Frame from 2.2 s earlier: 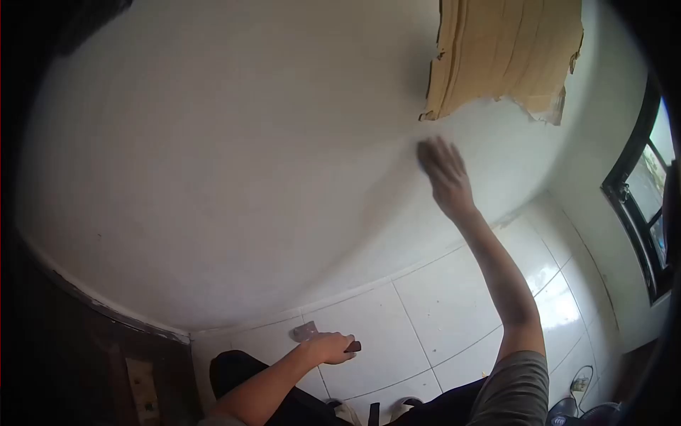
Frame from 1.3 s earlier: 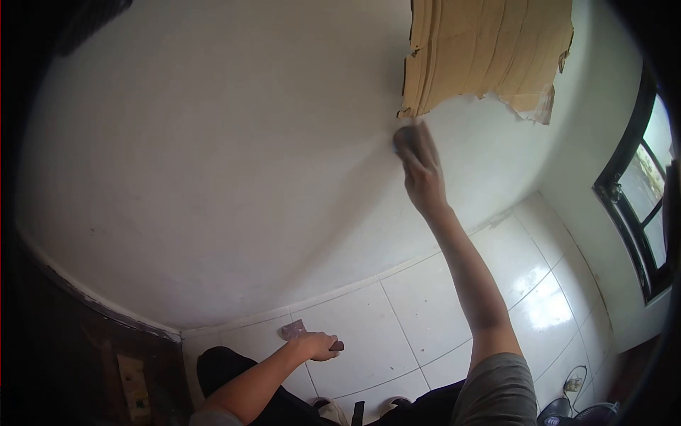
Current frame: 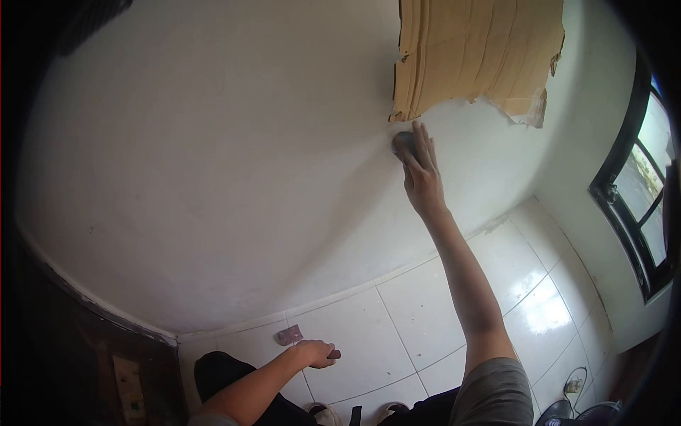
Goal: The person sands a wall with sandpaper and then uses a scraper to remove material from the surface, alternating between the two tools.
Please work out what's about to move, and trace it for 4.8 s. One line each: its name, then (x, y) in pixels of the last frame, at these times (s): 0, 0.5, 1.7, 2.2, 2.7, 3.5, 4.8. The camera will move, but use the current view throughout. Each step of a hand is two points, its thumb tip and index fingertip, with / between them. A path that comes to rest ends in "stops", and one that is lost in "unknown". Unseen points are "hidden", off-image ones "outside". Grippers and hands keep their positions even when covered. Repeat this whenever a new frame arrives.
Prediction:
gray and blue sandpaper: (404, 145) (414, 140) (401, 144) (398, 149) (390, 158) (467, 131) (473, 145)
dark red folded sandpaper: (334, 355) (335, 353) (330, 349) (329, 352) (334, 357) (348, 362) (333, 363)
left hand: (336, 363)/(328, 353) (336, 362)/(328, 352) (332, 358)/(325, 349) (330, 361)/(323, 351) (336, 366)/(329, 356) (348, 371)/(342, 361) (334, 371)/(327, 361)
right hand: (407, 159)/(397, 137) (410, 153)/(404, 129) (406, 158)/(392, 138) (409, 158)/(396, 139) (395, 171)/(385, 151) (461, 137)/(465, 125) (468, 153)/(472, 144)

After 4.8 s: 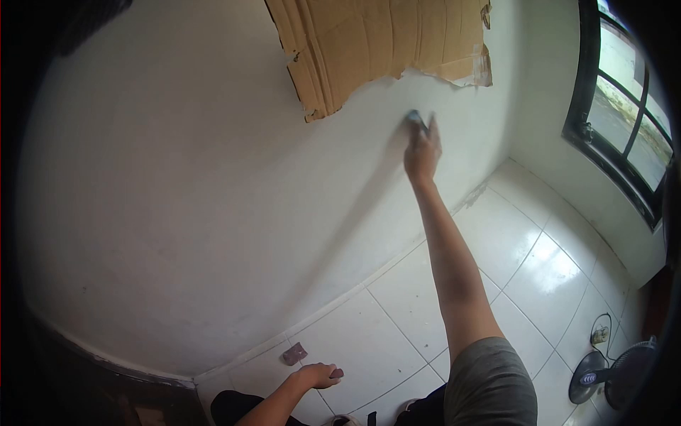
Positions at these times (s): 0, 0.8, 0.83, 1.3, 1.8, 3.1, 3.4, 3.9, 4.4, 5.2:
gray and blue sandpaper: (417, 121) (427, 140) (430, 138) (470, 118) (437, 122) (431, 136) (437, 133) (421, 145) (444, 129) (432, 136)
dark red folded sandpaper: (337, 373) (361, 368) (363, 366) (398, 341) (373, 336) (393, 329) (391, 334) (394, 334) stops
left hand: (339, 381)/(332, 372) (359, 375)/(355, 367) (361, 374)/(357, 365) (395, 348)/(392, 339) (377, 342)/(366, 339) (399, 331)/(388, 333) (399, 335)/(387, 337) (402, 337)/(389, 338) stops
right hand: (413, 130)/(417, 120) (420, 146)/(425, 143) (424, 142)/(429, 141) (472, 113)/(474, 111) (437, 133)/(437, 118) (422, 150)/(413, 136) (429, 146)/(426, 125) (420, 158)/(410, 138) (439, 142)/(435, 121) (432, 148)/(427, 128)

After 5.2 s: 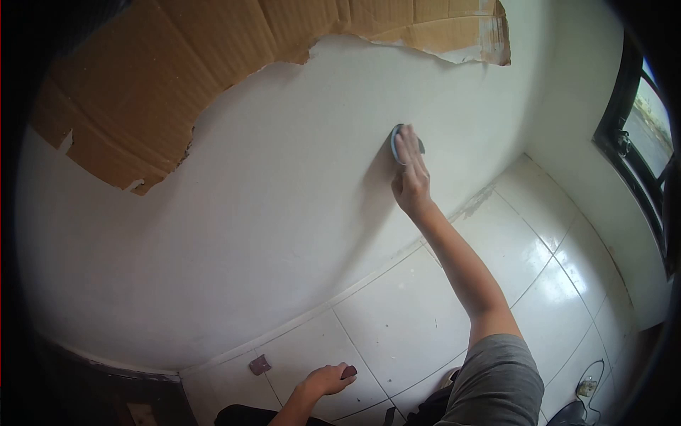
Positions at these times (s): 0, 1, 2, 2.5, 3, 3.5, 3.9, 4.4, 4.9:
gray and blue sandpaper: (405, 144) (411, 157) (420, 148) (433, 145) (438, 140) (443, 127) (437, 130) (439, 127) (439, 123)
right hand: (406, 160)/(394, 133) (414, 171)/(404, 146) (421, 163)/(404, 141) (431, 154)/(419, 131) (434, 153)/(427, 127) (442, 142)/(430, 112) (436, 147)/(426, 118) (439, 139)/(429, 112) (438, 139)/(429, 107)

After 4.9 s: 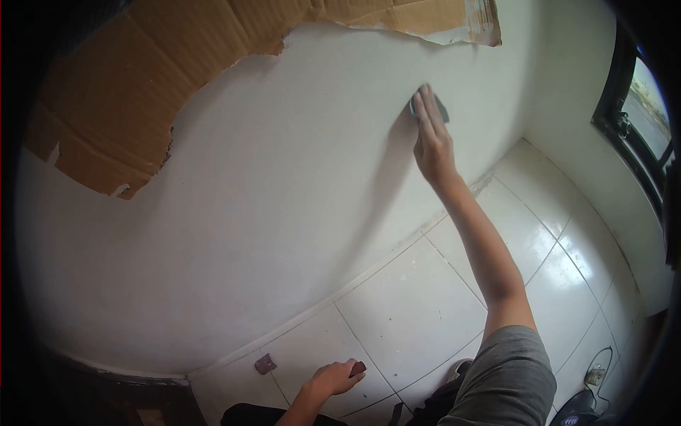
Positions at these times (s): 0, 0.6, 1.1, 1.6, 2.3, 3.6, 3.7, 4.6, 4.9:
gray and blue sandpaper: (430, 108) (440, 71) (422, 64) (422, 66) (410, 97) (382, 98) (382, 111) (407, 99) (406, 103)
right hand: (430, 125)/(418, 92) (436, 93)/(431, 53) (421, 85)/(406, 45) (419, 89)/(407, 48) (410, 120)/(396, 80) (380, 123)/(358, 87) (381, 133)/(360, 98) (406, 122)/(386, 87) (410, 125)/(382, 92)

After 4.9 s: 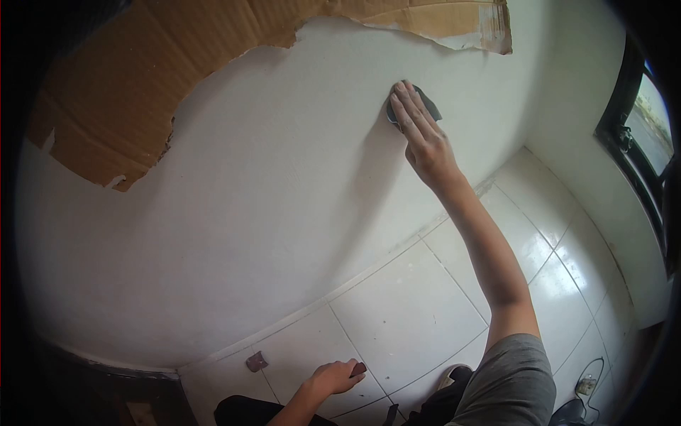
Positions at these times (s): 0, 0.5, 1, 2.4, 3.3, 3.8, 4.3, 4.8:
gray and blue sandpaper: (415, 105) (375, 96) (357, 114) (388, 181) (378, 203) (389, 200) (358, 227) (208, 237)
dark red folded sandpaper: (359, 368) (356, 365) (357, 365) (358, 367) (364, 368) (334, 378) (324, 370) hidden
left hand: (363, 375)/(352, 369) (361, 373)/(351, 366) (363, 373)/(351, 366) (362, 374)/(351, 368) (367, 375)/(356, 369) (335, 384)/(329, 375) (322, 379)/(318, 369) (351, 373)/(362, 366)
right hand: (417, 128)/(391, 94) (371, 121)/(348, 84) (347, 142)/(330, 107) (388, 200)/(371, 175) (376, 221)/(360, 199) (392, 214)/(391, 200) (360, 231)/(360, 222) (213, 252)/(184, 234)

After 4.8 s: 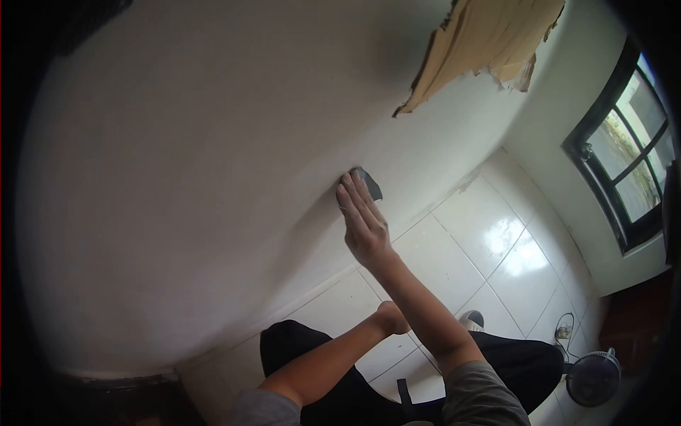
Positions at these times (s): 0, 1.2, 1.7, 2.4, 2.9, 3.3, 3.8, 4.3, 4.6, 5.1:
gray and blue sandpaper: (365, 184) (404, 147) (421, 134) (397, 139) (401, 126) (389, 140) (410, 132) (392, 141) (400, 135) (393, 140)
dark red folded sandpaper: hidden (389, 321) (347, 346) (368, 336) (363, 339) stops
left hand: (415, 317)/(418, 311) (390, 330)/(380, 323) (350, 355)/(337, 348) (368, 346)/(358, 339) (363, 349)/(353, 341) stops
right hand: (352, 201)/(339, 180) (387, 159)/(385, 135) (404, 151)/(405, 128) (382, 156)/(375, 131) (395, 148)/(393, 120) (376, 161)/(369, 136) (394, 153)/(388, 127) (387, 160)/(376, 134) (394, 153)/(385, 126) (381, 162)/(375, 137)

